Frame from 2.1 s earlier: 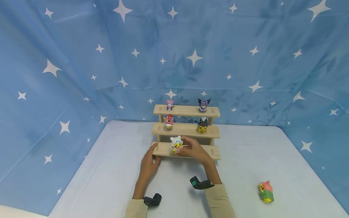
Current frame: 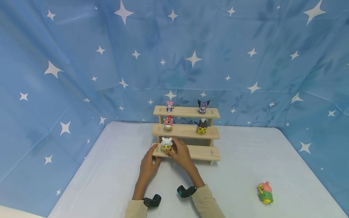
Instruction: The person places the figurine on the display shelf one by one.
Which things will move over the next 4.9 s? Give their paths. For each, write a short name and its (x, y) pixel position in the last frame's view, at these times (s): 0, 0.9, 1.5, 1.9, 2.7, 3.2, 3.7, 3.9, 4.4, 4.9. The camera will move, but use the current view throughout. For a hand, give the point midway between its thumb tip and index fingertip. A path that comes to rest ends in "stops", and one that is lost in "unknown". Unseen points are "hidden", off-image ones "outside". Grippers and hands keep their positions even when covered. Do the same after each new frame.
right hand: (170, 146) (170, 146) (170, 147) (171, 147) (171, 147) (171, 147) (175, 151) (181, 155) (227, 156) unknown

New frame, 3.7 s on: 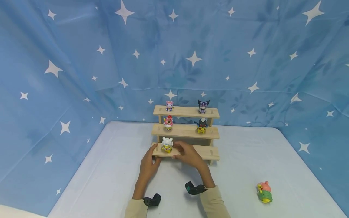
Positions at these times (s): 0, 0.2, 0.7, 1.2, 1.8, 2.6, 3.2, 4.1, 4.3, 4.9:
Pikachu figurine in pink hood and green outfit: (264, 192) (264, 192) (264, 192) (264, 192) (266, 191) (252, 171) (243, 165) (239, 161) (238, 159) (234, 155)
right hand: (175, 151) (181, 155) (227, 155) unknown

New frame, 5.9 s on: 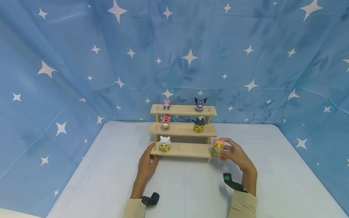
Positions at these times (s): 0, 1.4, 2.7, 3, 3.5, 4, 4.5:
Pikachu figurine in pink hood and green outfit: (218, 147) (199, 145) stops
right hand: (221, 146) (201, 146) stops

